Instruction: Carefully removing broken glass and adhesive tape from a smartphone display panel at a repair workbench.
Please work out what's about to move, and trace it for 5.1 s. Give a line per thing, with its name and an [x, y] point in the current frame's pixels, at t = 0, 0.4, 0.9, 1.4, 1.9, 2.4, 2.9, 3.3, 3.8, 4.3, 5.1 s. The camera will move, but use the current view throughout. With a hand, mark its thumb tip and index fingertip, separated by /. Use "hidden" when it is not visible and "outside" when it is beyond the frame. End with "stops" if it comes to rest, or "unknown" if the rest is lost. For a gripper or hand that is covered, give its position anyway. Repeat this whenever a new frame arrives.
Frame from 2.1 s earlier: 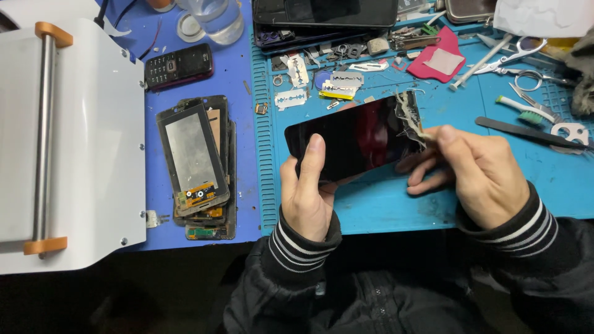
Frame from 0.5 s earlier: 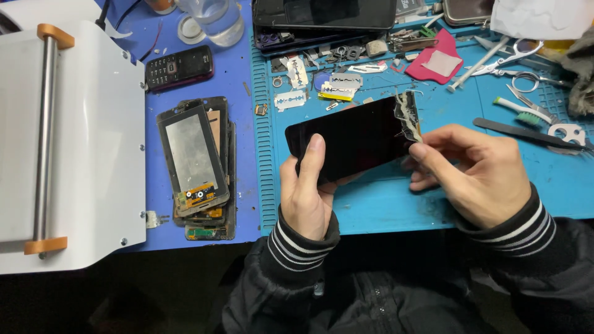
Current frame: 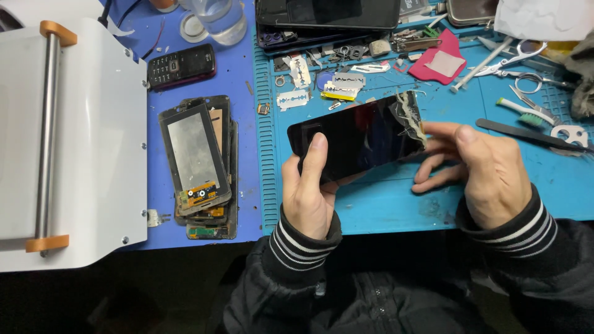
black smartphone display panel: [355, 138] [358, 142] [345, 144] [345, 156] [345, 157] [337, 157] [344, 160] stops
crumpled pale adhesive strip: [411, 120] [409, 121] [403, 144] [404, 153] [416, 150] [493, 115] [464, 129] [442, 139] [432, 131] [422, 124] hidden
left hand: [323, 141]/[322, 141] [327, 171]/[321, 144] [340, 141]/[344, 122] [370, 148]/[376, 120] [367, 148]/[374, 120] [359, 147]/[364, 119] [366, 150]/[375, 125] [374, 150]/[381, 124] [374, 147]/[376, 119] [371, 148]/[367, 125] [370, 149]/[367, 126]
right hand: [462, 125]/[423, 129] [418, 144]/[420, 150] [411, 167]/[416, 169] [420, 169]/[420, 175] [441, 154]/[438, 165] [517, 112]/[485, 119] [498, 152]/[486, 174] [423, 142]/[422, 121] [429, 137]/[420, 129] [423, 137]/[426, 129] [422, 133]/[437, 120]

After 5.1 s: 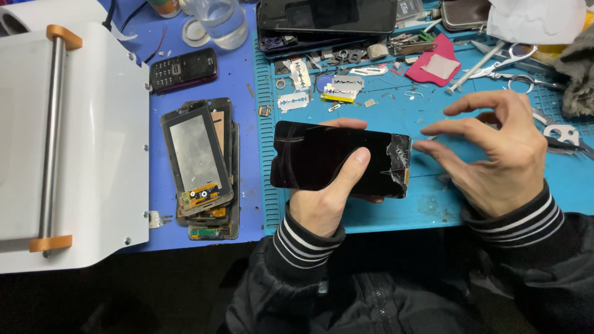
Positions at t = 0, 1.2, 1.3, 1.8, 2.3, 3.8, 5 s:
black smartphone display panel: [342, 160] [343, 159] [342, 159] [343, 160] [345, 161] [394, 180] [394, 190]
crumpled pale adhesive strip: hidden [426, 128] [426, 128] [424, 134] [404, 128] stops
left hand: [367, 151]/[364, 130] [369, 150]/[365, 128] [369, 150]/[365, 129] [369, 150]/[367, 128] [369, 153]/[368, 133] [380, 164]/[391, 158] [388, 162]/[392, 167]
right hand: [417, 138]/[431, 125] [414, 143]/[418, 134] [408, 157]/[415, 134] [437, 124]/[424, 115] [434, 138]/[423, 122] [415, 147]/[410, 134] [412, 146]/[411, 146]

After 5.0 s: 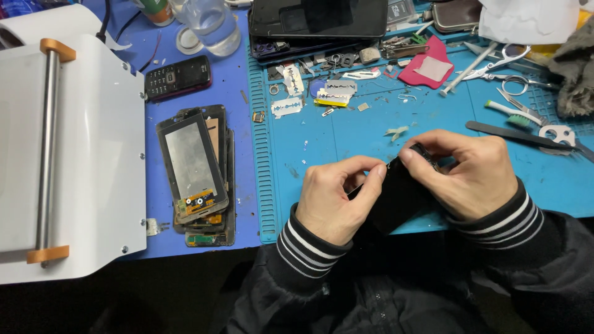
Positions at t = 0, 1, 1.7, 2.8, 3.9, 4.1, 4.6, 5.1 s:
right hand: [406, 152]/[405, 152] [403, 154]/[396, 150] [407, 153]/[389, 137] [403, 152]/[386, 140] [407, 148]/[383, 140] [417, 142]/[387, 123] [411, 145]/[405, 150] [408, 146]/[401, 147]

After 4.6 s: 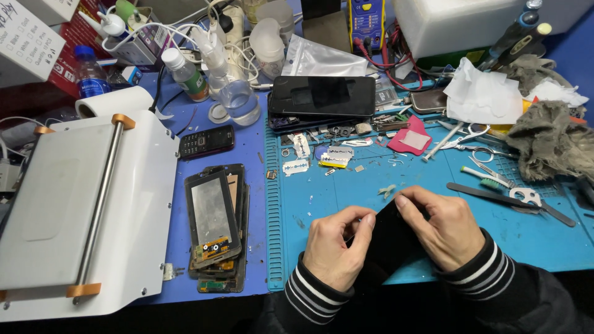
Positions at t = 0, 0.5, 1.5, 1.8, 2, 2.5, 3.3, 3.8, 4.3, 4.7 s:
right hand: [400, 202]/[396, 206] [397, 202]/[392, 203] [396, 204]/[391, 204] [409, 193]/[387, 204] [396, 203]/[393, 203] [396, 206]/[394, 209] [416, 188]/[401, 208] [407, 195]/[399, 206] [406, 199]/[400, 204] [410, 192]/[403, 205]

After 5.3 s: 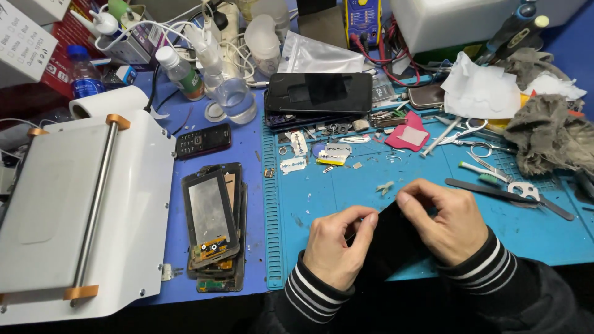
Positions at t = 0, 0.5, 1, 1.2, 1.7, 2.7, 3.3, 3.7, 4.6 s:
left hand: [373, 216]/[379, 221] [373, 217]/[379, 224] [371, 216]/[376, 222] [370, 217]/[375, 223] [366, 213]/[372, 220] [369, 215]/[374, 221] [367, 214]/[372, 220] [366, 214]/[373, 219] [365, 212]/[372, 203]
right hand: [401, 197]/[400, 206] [407, 192]/[406, 210] [407, 194]/[394, 202] [416, 184]/[389, 192] [415, 190]/[401, 204] [402, 196]/[396, 201] [403, 196]/[405, 212] [416, 197]/[401, 207] [410, 193]/[396, 209]

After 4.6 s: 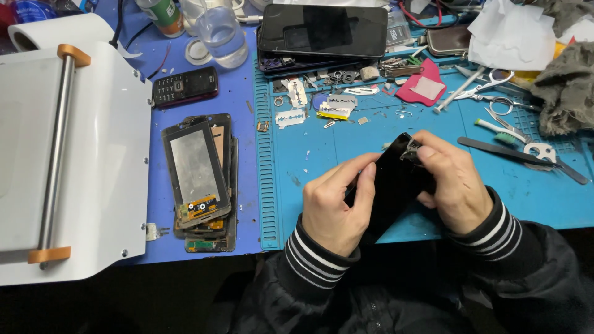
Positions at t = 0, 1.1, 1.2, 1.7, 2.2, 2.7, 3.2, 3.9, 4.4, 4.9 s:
right hand: [421, 147]/[402, 165] [418, 153]/[396, 160] [406, 157]/[397, 164] [412, 150]/[405, 174] [422, 146]/[401, 170] [421, 150]/[397, 161] [412, 147]/[394, 152] [417, 145]/[406, 163] [413, 149]/[404, 162] [409, 152]/[405, 162]

